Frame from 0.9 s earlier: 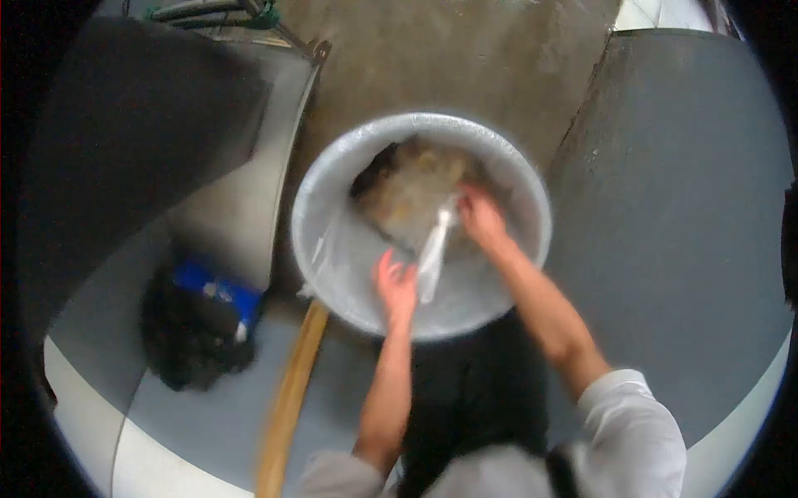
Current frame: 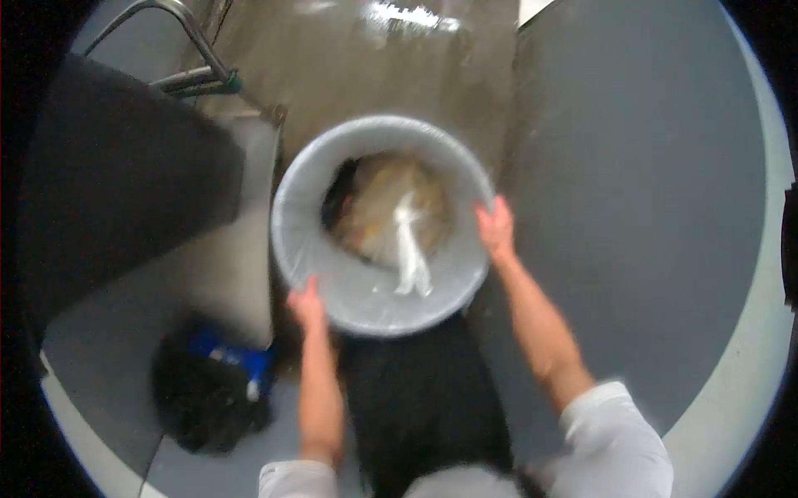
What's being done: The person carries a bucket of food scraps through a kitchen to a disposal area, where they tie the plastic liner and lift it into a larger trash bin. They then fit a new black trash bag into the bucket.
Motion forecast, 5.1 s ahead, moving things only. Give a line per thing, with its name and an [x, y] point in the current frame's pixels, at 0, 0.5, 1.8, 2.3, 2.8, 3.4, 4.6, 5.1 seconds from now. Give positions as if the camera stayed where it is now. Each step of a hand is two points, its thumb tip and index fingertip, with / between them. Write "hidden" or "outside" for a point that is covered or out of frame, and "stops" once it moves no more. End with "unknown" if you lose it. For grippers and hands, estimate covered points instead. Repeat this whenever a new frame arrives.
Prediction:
gray plastic bucket with food scraps: [384, 227] [375, 259] [165, 386] [131, 317] [115, 313] [126, 315] stops
black trash bag: [207, 392] [207, 392] [207, 392] [207, 392] [207, 392] [207, 392] [143, 437] hidden
left hand: [315, 278]/[304, 276] [310, 302]/[305, 295] [183, 429]/[183, 417] [135, 374]/[137, 368] [121, 362]/[124, 359] [149, 366]/[151, 370] unknown
right hand: [477, 203]/[485, 203] [470, 258]/[475, 245] [136, 352]/[140, 331] [133, 265]/[138, 250] [104, 269]/[111, 250] [119, 286]/[124, 259] [151, 458]/[123, 429] unknown

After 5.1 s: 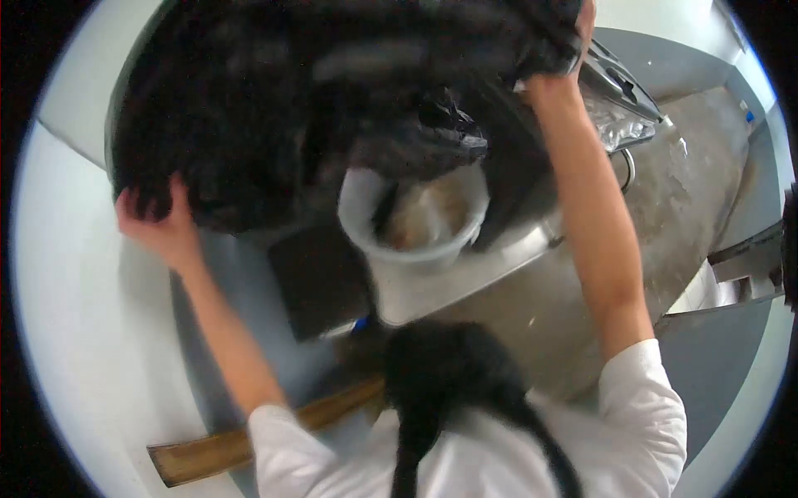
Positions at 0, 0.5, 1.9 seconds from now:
black trash bag: [324, 100] [431, 192] [425, 228]
left hand: [182, 173]/[155, 179] [364, 234]/[361, 228] [383, 200]/[367, 187]
right hand: outside [490, 247]/[470, 220] [434, 178]/[440, 171]

